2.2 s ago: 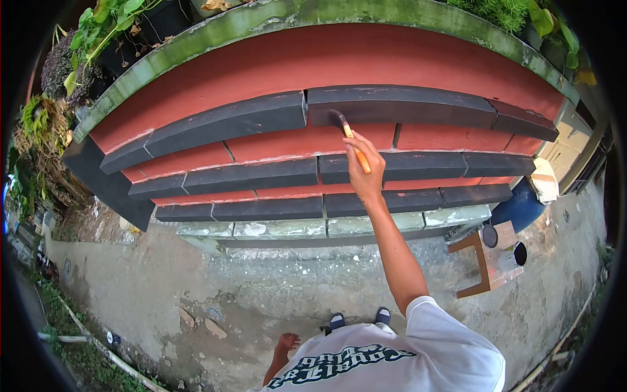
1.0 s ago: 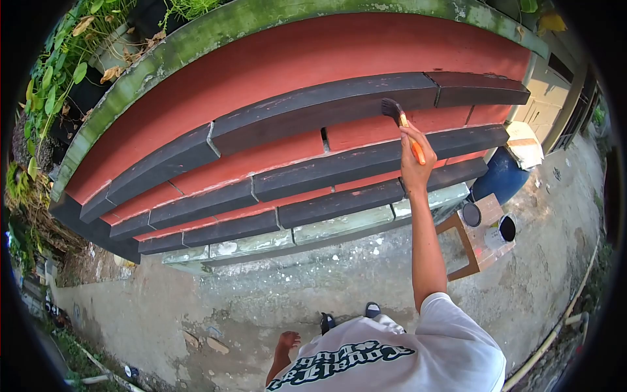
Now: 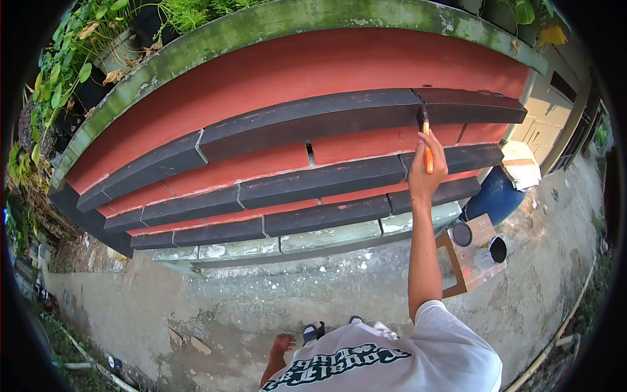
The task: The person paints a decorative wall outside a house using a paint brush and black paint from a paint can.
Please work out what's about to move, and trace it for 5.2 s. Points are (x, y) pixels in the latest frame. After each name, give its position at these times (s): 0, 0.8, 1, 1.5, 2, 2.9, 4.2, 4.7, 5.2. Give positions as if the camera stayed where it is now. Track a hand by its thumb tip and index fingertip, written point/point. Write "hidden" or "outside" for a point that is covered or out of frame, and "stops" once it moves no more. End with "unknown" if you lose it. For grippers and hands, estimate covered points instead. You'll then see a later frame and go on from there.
paint brush with orange handle: (426, 134) (260, 157) (215, 168) (199, 183) (286, 163) (435, 141) (455, 345) (509, 335) (530, 296)
left hand: (291, 334)/(295, 336) (272, 342)/(276, 343) (264, 347)/(269, 347) (252, 353)/(257, 352) (257, 342)/(261, 342) (288, 332)/(290, 334) (327, 365)/(327, 366) (376, 346)/(376, 347) (416, 328)/(416, 329)
right hand: (422, 142)/(420, 134) (260, 164)/(256, 157) (217, 177)/(212, 170) (201, 193)/(197, 186) (288, 171)/(284, 163) (434, 147)/(434, 141) (461, 345)/(460, 342) (519, 335)/(512, 334) (536, 297)/(532, 296)

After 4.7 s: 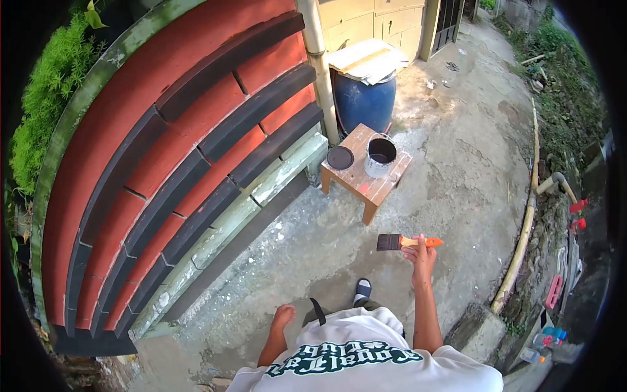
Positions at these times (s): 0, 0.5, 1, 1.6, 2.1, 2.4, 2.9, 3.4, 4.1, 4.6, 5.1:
paint brush with orange handle: (408, 242) (421, 183) (402, 147) (384, 150) (383, 146) (389, 141) (396, 143) (397, 150) (303, 93) (157, 86) (140, 103)
left hand: (292, 308)/(294, 308) (318, 274)/(320, 275) (322, 230)/(324, 232) (337, 253)/(341, 255) (345, 257)/(349, 260) (344, 242)/(346, 244) (344, 238)/(346, 238) (344, 249)/(346, 251) (328, 292)/(329, 291) (315, 326)/(318, 322) (302, 319)/(305, 317)
right hand: (421, 236)/(413, 239) (431, 179)/(426, 180) (404, 142)/(403, 144) (383, 147)/(383, 147) (382, 144)/(382, 144) (391, 139)/(390, 140) (407, 137)/(402, 141) (409, 142)/(404, 149) (320, 83)/(312, 88) (158, 74)/(159, 77) (136, 94)/(139, 100)

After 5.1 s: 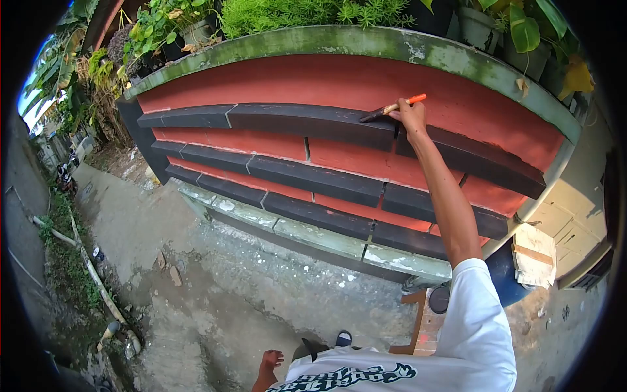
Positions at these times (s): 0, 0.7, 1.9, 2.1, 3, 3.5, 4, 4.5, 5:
paint brush with orange handle: (393, 108) (412, 98) (364, 102) (404, 105) (373, 94) (384, 102) (371, 100) (389, 105) (342, 104)
left hand: (278, 351)/(282, 352) (259, 315)/(262, 316) (239, 287)/(242, 290) (241, 286)/(243, 289) (258, 282)/(259, 285) (254, 276)/(256, 278) stops
right hand: (398, 98)/(395, 104) (415, 85)/(421, 96) (371, 90)/(373, 94) (408, 90)/(412, 96) (381, 83)/(380, 87) (391, 93)/(392, 97) (377, 88)/(380, 94) (391, 96)/(399, 107) (340, 100)/(350, 106)

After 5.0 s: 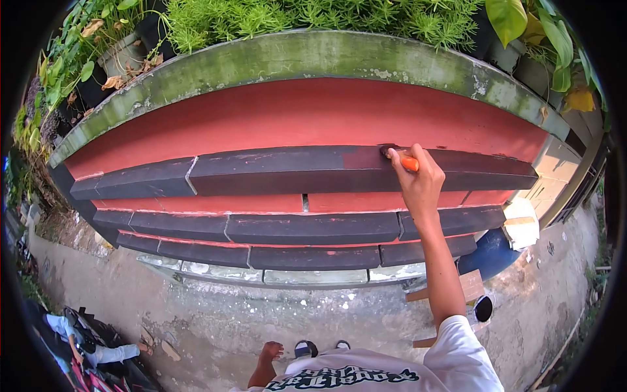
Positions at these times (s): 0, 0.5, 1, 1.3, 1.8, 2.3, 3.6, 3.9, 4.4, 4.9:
paint brush with orange handle: (400, 158) (373, 152) (340, 152) (319, 150) (285, 149) (256, 148) (175, 156) (169, 156) (197, 138) (242, 138)
left hand: (281, 344)/(283, 345) (281, 350)/(284, 351) (261, 353)/(264, 354) (256, 350)/(258, 351) (252, 352)/(255, 353) (248, 350)/(251, 351) (236, 353)/(239, 354) stops
right hand: (396, 151)/(411, 160) (367, 146)/(386, 153) (335, 145)/(355, 150) (313, 144)/(334, 149) (277, 143)/(297, 145) (248, 143)/(266, 147) (169, 153)/(179, 151) (162, 153)/(174, 152) (194, 127)/(202, 128) (244, 123)/(249, 127)

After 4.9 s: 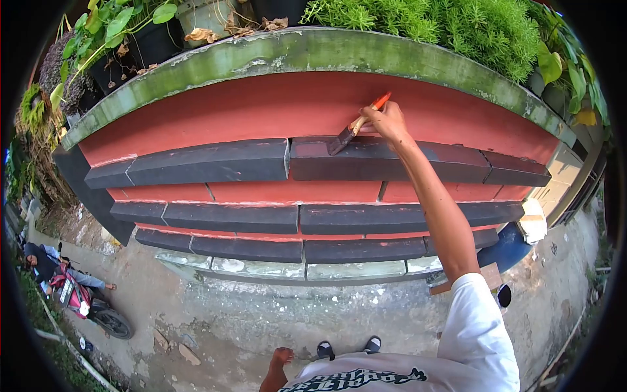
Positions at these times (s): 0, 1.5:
paint brush with orange handle: (359, 123) (464, 128)
left hand: (291, 349)/(293, 350) (317, 345)/(319, 346)
right hand: (365, 110)/(365, 115) (466, 114)/(471, 120)

